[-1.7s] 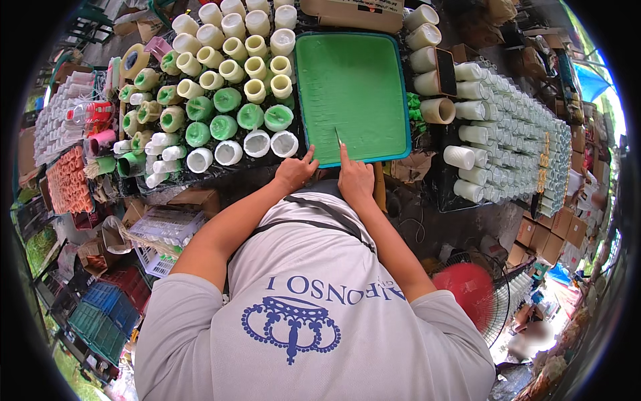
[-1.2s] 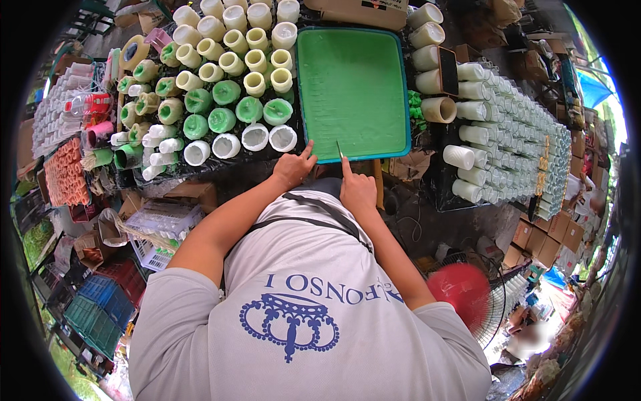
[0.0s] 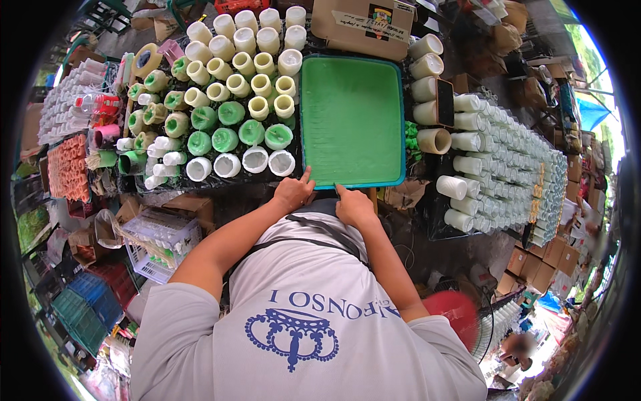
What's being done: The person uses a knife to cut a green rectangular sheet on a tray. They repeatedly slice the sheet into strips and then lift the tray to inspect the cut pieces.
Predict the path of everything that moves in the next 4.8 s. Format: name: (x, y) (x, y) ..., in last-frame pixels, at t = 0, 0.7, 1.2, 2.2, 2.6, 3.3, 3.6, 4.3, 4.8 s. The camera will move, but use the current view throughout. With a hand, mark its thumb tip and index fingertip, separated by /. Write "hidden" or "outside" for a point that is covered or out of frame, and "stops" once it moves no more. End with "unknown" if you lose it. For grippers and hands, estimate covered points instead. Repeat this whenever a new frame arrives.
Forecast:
small metal-bladed knife: (335, 187) (356, 169) (341, 111) (336, 112) (334, 112) (334, 118) (333, 121) (333, 131) (335, 141)
left hand: (308, 191)/(304, 186) (300, 172)/(292, 177) (297, 158)/(287, 177) (298, 157)/(282, 176) stops
right hand: (338, 204)/(340, 188) (368, 182)/(359, 164) (345, 136)/(347, 115) unknown

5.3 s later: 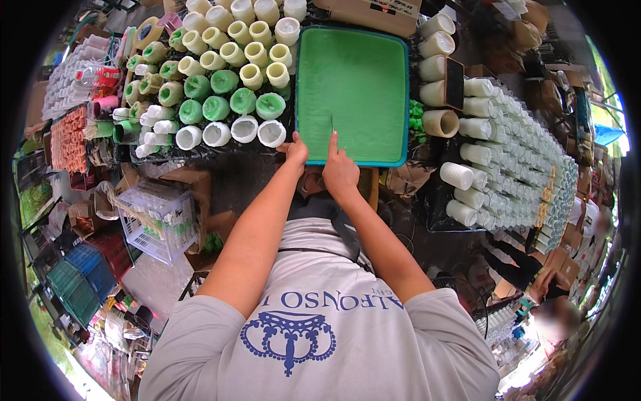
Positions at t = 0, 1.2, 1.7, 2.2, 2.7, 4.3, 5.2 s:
small metal-bladed knife: (333, 128) (333, 158) (333, 164) (357, 123) (347, 85) (343, 101) (344, 133)
right hand: (331, 163)/(338, 133) (335, 187)/(338, 161) (336, 187)/(339, 171) (360, 145)/(364, 122) (349, 110)/(352, 89) (345, 134)/(347, 105) (345, 164)/(348, 136)

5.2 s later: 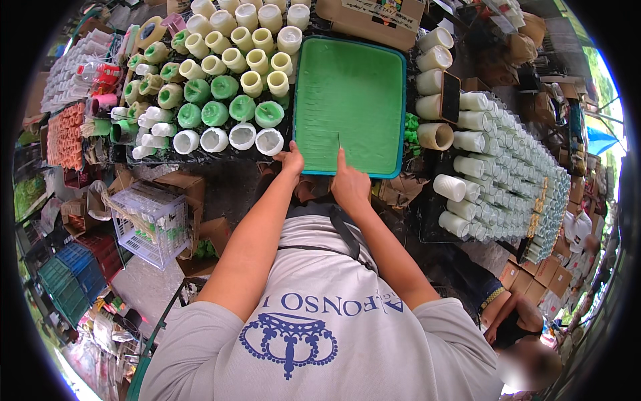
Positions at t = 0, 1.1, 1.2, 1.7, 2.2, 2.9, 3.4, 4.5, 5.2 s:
small metal-bladed knife: (340, 144) (339, 173) (340, 174) (358, 140) (347, 96) (345, 96) (345, 111) (344, 153) (344, 174)
right hand: (340, 174)/(344, 148) (345, 201)/(346, 179) (347, 199)/(346, 180) (363, 164)/(363, 143) (349, 122)/(352, 99) (348, 122)/(349, 99) (346, 137)/(348, 115) (346, 183)/(348, 158) (350, 200)/(349, 178)

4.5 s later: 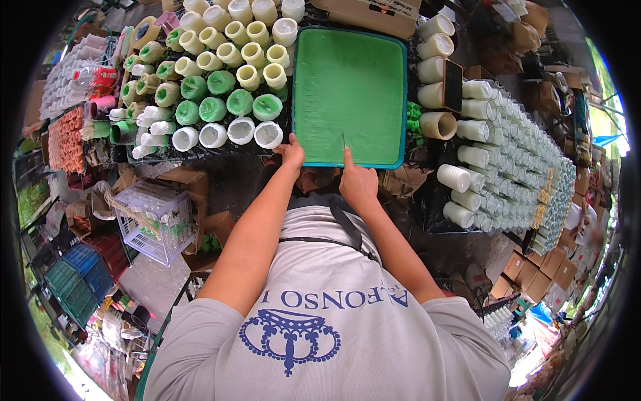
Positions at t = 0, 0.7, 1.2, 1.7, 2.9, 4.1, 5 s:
small metal-bladed knife: (345, 143) (345, 165) (354, 164) (358, 87) (355, 89) (353, 148) (354, 167)
right hand: (347, 174)/(349, 148) (352, 192)/(351, 170) (364, 177)/(359, 160) (362, 116)/(363, 91) (359, 122)/(359, 93) (355, 186)/(358, 153) (362, 189)/(361, 176)

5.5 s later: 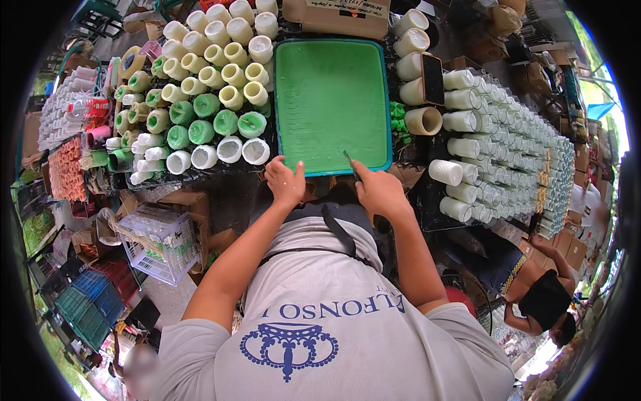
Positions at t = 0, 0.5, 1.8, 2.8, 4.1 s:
small metal-bladed knife: (352, 163) (345, 99) (339, 94) (339, 109) (343, 160)
left hand: (299, 161)/(280, 157) (312, 145)/(288, 123) unknown
right hand: (360, 183)/(358, 161) (346, 127)/(349, 103) (345, 123)/(343, 100) (344, 140)/(343, 114) (350, 194)/(349, 166)

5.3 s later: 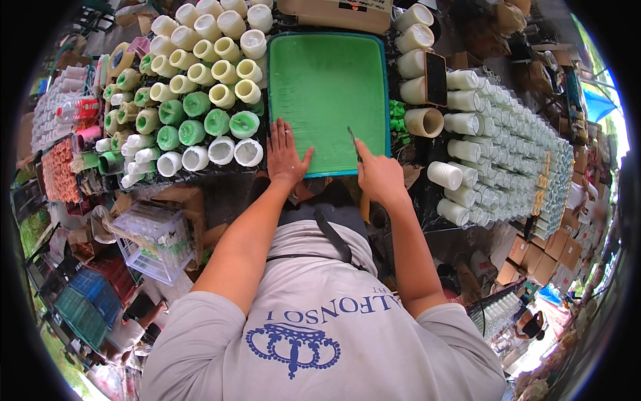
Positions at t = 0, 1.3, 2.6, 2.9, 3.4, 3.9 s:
small metal-bladed knife: (354, 139) (348, 96) (351, 175) (352, 172) (364, 102) (353, 91)
right hand: (362, 167)/(360, 144) (353, 130)/(352, 102) (357, 205)/(357, 179) (364, 190)/(361, 184) (367, 130)/(368, 107) (358, 119)/(357, 96)

